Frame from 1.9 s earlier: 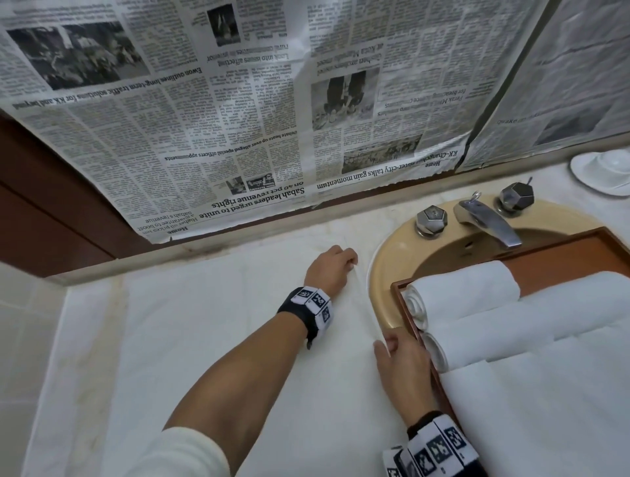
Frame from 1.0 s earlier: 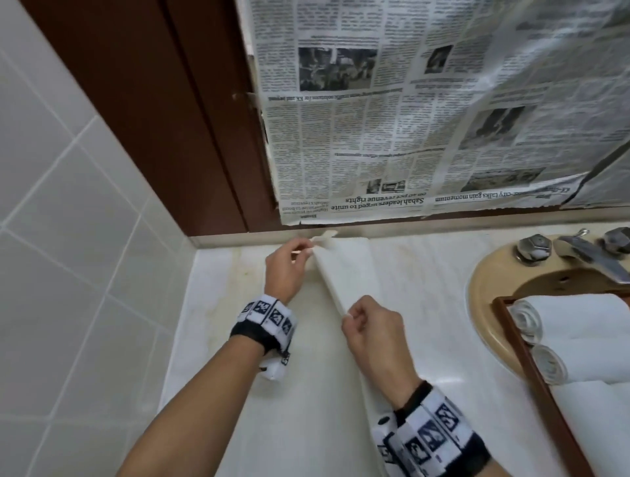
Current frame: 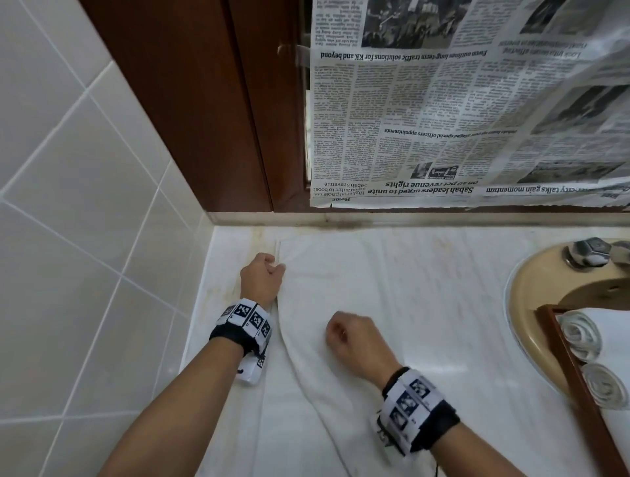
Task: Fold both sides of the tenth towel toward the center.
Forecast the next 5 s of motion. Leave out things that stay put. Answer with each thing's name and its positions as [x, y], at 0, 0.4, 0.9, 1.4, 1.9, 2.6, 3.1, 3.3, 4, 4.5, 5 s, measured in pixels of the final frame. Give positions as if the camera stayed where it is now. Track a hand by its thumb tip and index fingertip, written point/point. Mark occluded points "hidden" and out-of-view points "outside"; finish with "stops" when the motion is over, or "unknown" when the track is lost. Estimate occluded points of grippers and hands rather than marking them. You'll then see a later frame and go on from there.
white towel: [335, 364] [334, 359] [336, 361] [332, 364] [332, 364] [332, 364] [332, 364] [332, 364] [332, 364] [332, 364] [371, 364]
left hand: [279, 264]/[274, 261] [273, 259]/[273, 262] [268, 252]/[271, 246] [272, 263]/[280, 242] [289, 263]/[285, 243] [329, 322]/[329, 296] [319, 349]/[312, 317] [307, 347]/[300, 318] [353, 345]/[335, 314] [346, 328]/[328, 305] [372, 363]/[356, 364]
right hand: [330, 333]/[330, 339] [379, 261]/[388, 258] [373, 259]/[383, 261] [335, 268]/[335, 248] [367, 266]/[372, 244] [337, 337]/[338, 307] [353, 355]/[355, 321] [363, 365]/[365, 329] [429, 361]/[427, 325] [446, 356]/[450, 323] [427, 435]/[437, 437]

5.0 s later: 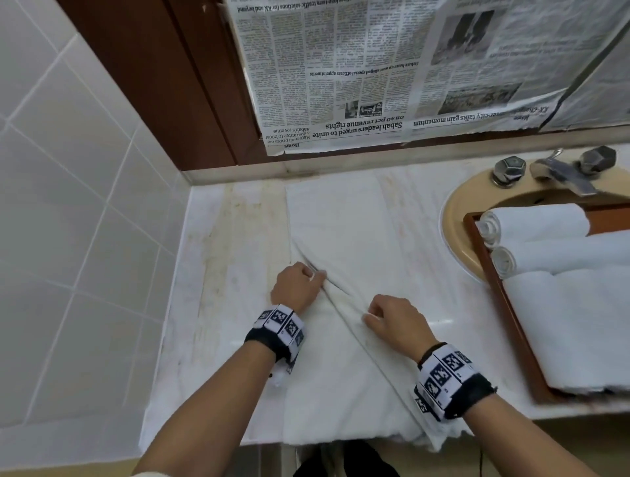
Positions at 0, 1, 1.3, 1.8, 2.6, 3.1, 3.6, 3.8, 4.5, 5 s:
white towel: [349, 305] [349, 305] [343, 303] [343, 303] [343, 303] [349, 300] [351, 292] [355, 292] [351, 294] [345, 314]
left hand: [323, 271]/[312, 276] [294, 297]/[287, 300] [288, 279]/[288, 266] [297, 268]/[294, 247] [296, 282]/[290, 257] [318, 272]/[309, 251] [320, 250]/[310, 232] [321, 274]/[311, 254] [322, 351]/[322, 342] [312, 366]/[315, 360]
right hand: [365, 314]/[374, 316] [295, 370]/[292, 375] [330, 299]/[329, 293] [364, 271]/[369, 247] [382, 278]/[382, 254] [367, 272]/[372, 247] [370, 241]/[372, 220] [377, 259]/[378, 238] [392, 352]/[392, 340] [371, 399]/[373, 399]

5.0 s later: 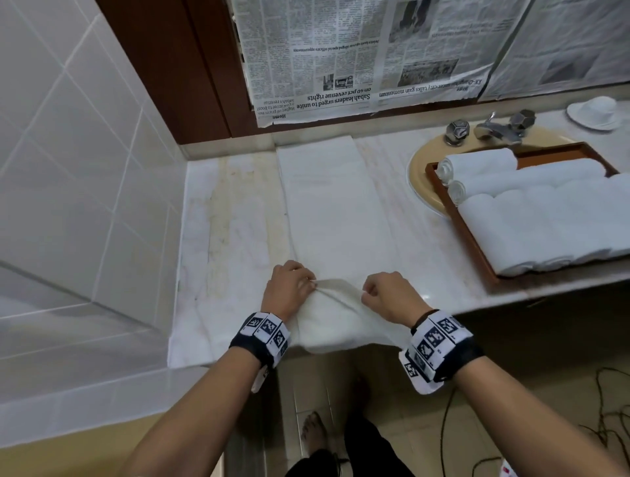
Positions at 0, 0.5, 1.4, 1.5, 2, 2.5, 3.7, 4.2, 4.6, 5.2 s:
white towel: [337, 241] [340, 241] [339, 237] [340, 237] [336, 238] [342, 233] [339, 220] [341, 223] [344, 227] [348, 233]
left hand: [313, 283]/[314, 281] [293, 295]/[303, 286] [299, 314]/[300, 302] [301, 319]/[300, 304] [316, 304]/[309, 280] [334, 292]/[322, 271] [323, 227]/[314, 213] [321, 265]/[311, 249] [340, 296]/[320, 271] [331, 311]/[310, 281]
right hand: [363, 294]/[365, 297] [315, 346]/[325, 353] [314, 343]/[312, 344] [319, 334]/[318, 333] [361, 296]/[360, 271] [361, 290]/[365, 264] [363, 216]/[363, 203] [399, 254]/[398, 242] [397, 299]/[398, 288] [408, 313]/[409, 293]

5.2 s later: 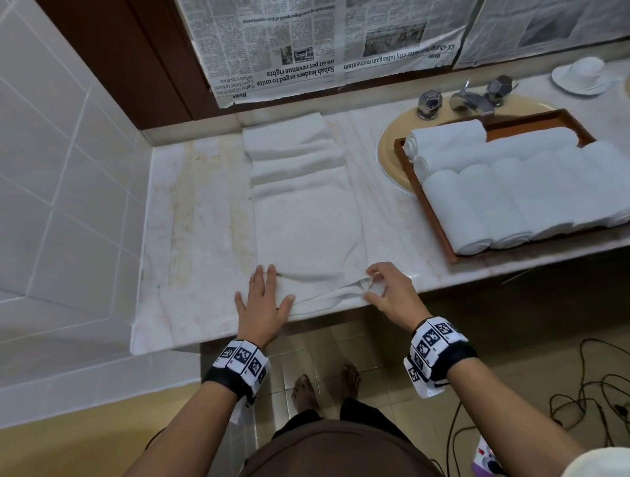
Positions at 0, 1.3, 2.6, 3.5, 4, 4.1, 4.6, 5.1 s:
white towel: [305, 216] [307, 218] [307, 222] [307, 222] [310, 213] [309, 212] [308, 206] [306, 201]
left hand: [289, 294]/[270, 266] [282, 312]/[283, 310] [279, 281]/[266, 261] [264, 249]/[250, 232] [293, 198]/[283, 184] [290, 193]/[278, 180] [282, 174]/[266, 164] [270, 222]/[261, 206]
right hand: [365, 295]/[367, 275] [370, 302]/[369, 291] [345, 263]/[349, 240] [353, 217]/[356, 203] [318, 192]/[319, 176] [322, 186]/[323, 169] [324, 162]/[329, 150] [343, 198]/[346, 182]

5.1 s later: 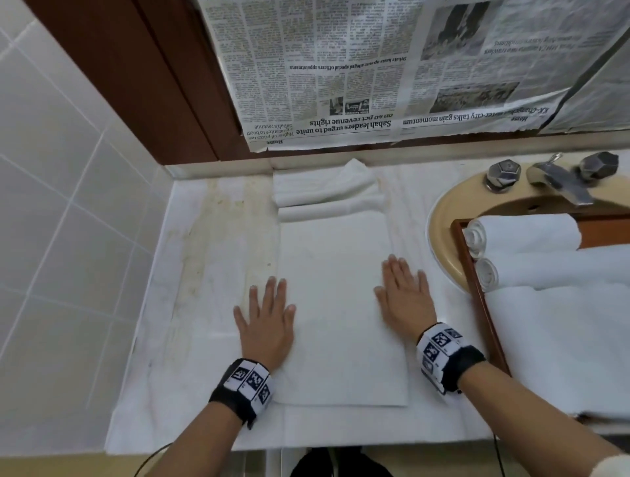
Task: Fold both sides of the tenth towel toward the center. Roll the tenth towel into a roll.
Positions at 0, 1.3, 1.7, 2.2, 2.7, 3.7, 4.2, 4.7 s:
white towel: [335, 280] [332, 298] [337, 298] [343, 297] [340, 298] stops
left hand: [288, 306]/[280, 280] [295, 417]/[300, 396] [304, 422]/[311, 412] [310, 384]/[304, 379] [321, 394]/[321, 391] [312, 403]/[313, 390] [299, 385]/[300, 381] [307, 395]/[305, 381]
right hand: [380, 287]/[387, 263] [372, 415]/[372, 390] [396, 413]/[393, 402] [399, 379]/[397, 380] [410, 384]/[400, 373] [397, 416]/[399, 404] [397, 379]/[397, 374] [395, 383]/[389, 374]

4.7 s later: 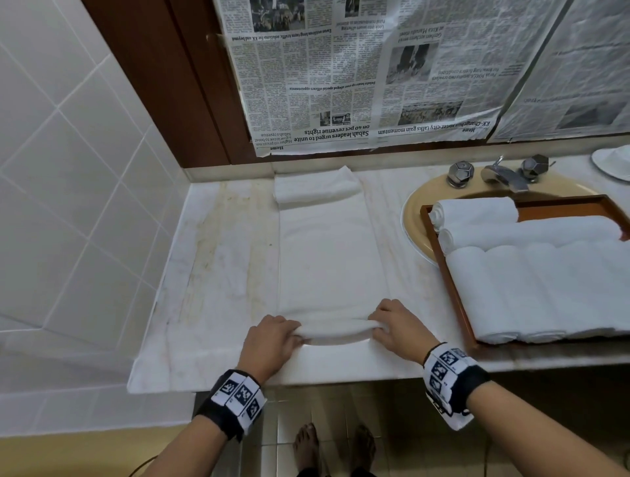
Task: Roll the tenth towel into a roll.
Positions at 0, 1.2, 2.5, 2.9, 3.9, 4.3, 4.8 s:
white towel: [327, 260] [324, 259] [325, 264] [329, 269] [330, 276] [334, 282] [331, 281]
left hand: [302, 338]/[300, 332] [297, 316]/[282, 333] [287, 324]/[293, 314] [301, 336]/[299, 310] [294, 304]/[288, 300] [313, 330]/[302, 306] [301, 298]/[288, 308]
right hand: [374, 327]/[370, 323] [374, 310]/[371, 307] [369, 326]/[369, 306] [370, 309]/[386, 320] [379, 315]/[368, 302] [367, 327]/[368, 309] [374, 300]/[371, 293]

